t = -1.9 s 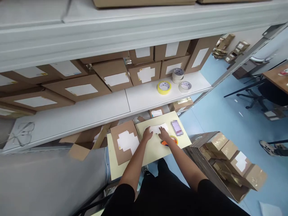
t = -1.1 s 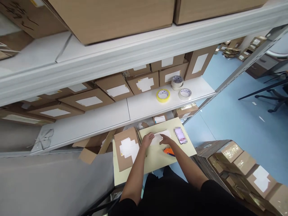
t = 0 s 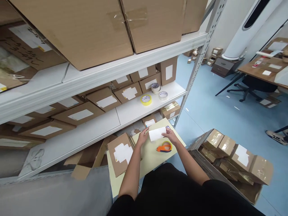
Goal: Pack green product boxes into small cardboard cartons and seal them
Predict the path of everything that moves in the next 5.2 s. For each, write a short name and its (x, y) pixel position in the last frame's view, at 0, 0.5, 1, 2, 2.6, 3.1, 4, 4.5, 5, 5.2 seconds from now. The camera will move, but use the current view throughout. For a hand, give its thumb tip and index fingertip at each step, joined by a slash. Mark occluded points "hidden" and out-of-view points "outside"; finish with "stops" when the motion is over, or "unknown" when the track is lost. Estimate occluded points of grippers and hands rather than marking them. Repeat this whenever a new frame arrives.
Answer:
white adhesive label: (158, 134) (146, 149) (131, 142) (141, 144) (131, 148) (122, 144) (80, 180) (110, 170) (118, 167) (120, 165)
left hand: (150, 131)/(150, 129) (145, 153)/(145, 151) (133, 147)/(133, 147) (142, 144)/(140, 142) (131, 148)/(134, 148) (78, 172)/(86, 170) (85, 188)/(87, 188) (106, 177)/(106, 178) (117, 173)/(115, 176) (118, 173)/(116, 174)
right hand: (162, 134)/(162, 132) (143, 143)/(142, 141) (144, 145)/(144, 146) (142, 145)/(143, 145) (133, 150)/(135, 148) (125, 147)/(129, 146) (82, 183)/(88, 184) (108, 175)/(113, 174) (123, 170)/(124, 159) (124, 169)/(125, 159)

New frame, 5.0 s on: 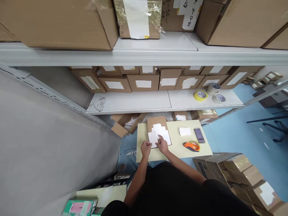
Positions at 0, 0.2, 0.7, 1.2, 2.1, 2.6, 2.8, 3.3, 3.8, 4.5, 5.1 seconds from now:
brown cardboard carton with white labels: (158, 130) (158, 130) (158, 130) (155, 132) (167, 128) (210, 147) (227, 161) (254, 190) (249, 200) stops
left hand: (151, 143)/(149, 145) (151, 143)/(150, 144) (151, 144)/(146, 140) (151, 139)/(147, 133) (159, 143)/(157, 134) (211, 158)/(204, 143) (241, 180)/(225, 157) outside/(268, 177) (267, 162)/(257, 151) (175, 131)/(171, 124) (178, 144)/(176, 140)
right hand: (157, 143)/(158, 135) (157, 143)/(158, 135) (157, 143)/(159, 135) (172, 138)/(172, 136) (178, 145)/(180, 142) (236, 172)/(237, 168) (270, 192)/(269, 188) outside outside (195, 134)/(195, 127) (195, 145)/(195, 139)

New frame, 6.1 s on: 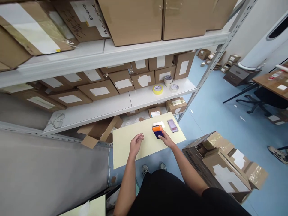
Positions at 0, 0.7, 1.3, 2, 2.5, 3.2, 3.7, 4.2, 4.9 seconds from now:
orange and blue tape dispenser: (158, 131) (142, 136) (143, 129) (150, 104) (144, 99) (147, 98) stops
left hand: (143, 137)/(143, 134) (129, 133)/(132, 135) (130, 122)/(131, 124) (130, 117)/(118, 109) (124, 128)/(119, 122) (105, 162)/(103, 158) outside outside outside
right hand: (159, 136)/(157, 132) (137, 144)/(138, 137) (140, 132)/(142, 130) (150, 108)/(151, 103) (145, 101)/(144, 97) (120, 140)/(116, 136) outside/(78, 215) outside outside

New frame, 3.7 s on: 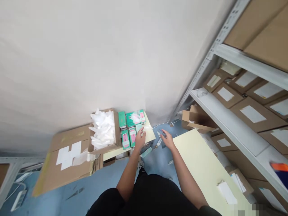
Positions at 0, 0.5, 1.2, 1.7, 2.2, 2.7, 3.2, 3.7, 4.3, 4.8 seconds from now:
green product box: (122, 119) (122, 119) (122, 119) (123, 119) (140, 114) (208, 140) (215, 160) (208, 159) (211, 156) (212, 156)
left hand: (145, 132)/(144, 128) (131, 135)/(129, 132) (125, 127)/(122, 126) (124, 126)/(123, 125) (140, 123)/(138, 119) (200, 148)/(198, 141) (208, 165)/(205, 160) (204, 164)/(203, 162) (206, 155)/(206, 152) (209, 157)/(213, 154)
right hand: (161, 135)/(160, 130) (140, 134)/(141, 128) (127, 124)/(129, 122) (125, 123)/(127, 123) (142, 122)/(144, 119) (204, 149)/(205, 147) (210, 166)/(211, 166) (205, 165)/(205, 164) (211, 157)/(214, 153) (219, 159)/(216, 159)

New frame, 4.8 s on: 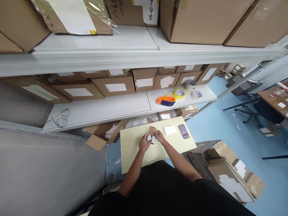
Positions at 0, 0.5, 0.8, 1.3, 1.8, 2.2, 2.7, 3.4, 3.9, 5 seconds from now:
green product box: (151, 138) (151, 139) (151, 141) (152, 140) (152, 140) (150, 140) (150, 142) (151, 145) stops
pink tumbler: hidden (152, 139) (151, 142) (151, 141) (151, 141) (150, 142) (158, 140) (167, 154) (167, 148) (159, 139)
right hand: (154, 133)/(154, 134) (152, 141)/(152, 135) (157, 140)/(155, 135) (152, 146)/(152, 139) (151, 145)/(152, 140) (149, 144)/(151, 138) (159, 139)/(160, 130) (171, 152)/(168, 137) (170, 163)/(170, 134) (160, 152)/(166, 128)

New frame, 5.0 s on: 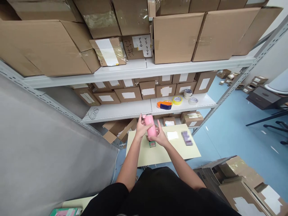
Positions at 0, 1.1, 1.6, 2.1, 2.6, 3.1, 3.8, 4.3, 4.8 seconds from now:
pink tumbler: (150, 127) (147, 130) (148, 133) (151, 138) (151, 139) hidden hidden hidden hidden
left hand: (153, 124)/(140, 113) (148, 129)/(144, 120) (150, 134)/(146, 127) (151, 140)/(148, 134) (152, 139)/(149, 136) (152, 139)/(151, 135) (151, 143)/(150, 137) stops
right hand: (150, 137)/(158, 120) (155, 137)/(157, 128) (154, 134)/(155, 139) (156, 137)/(156, 140) (154, 140)/(154, 137) (152, 145)/(152, 138) (153, 145)/(154, 139) (152, 145)/(153, 139) (154, 140)/(155, 138)

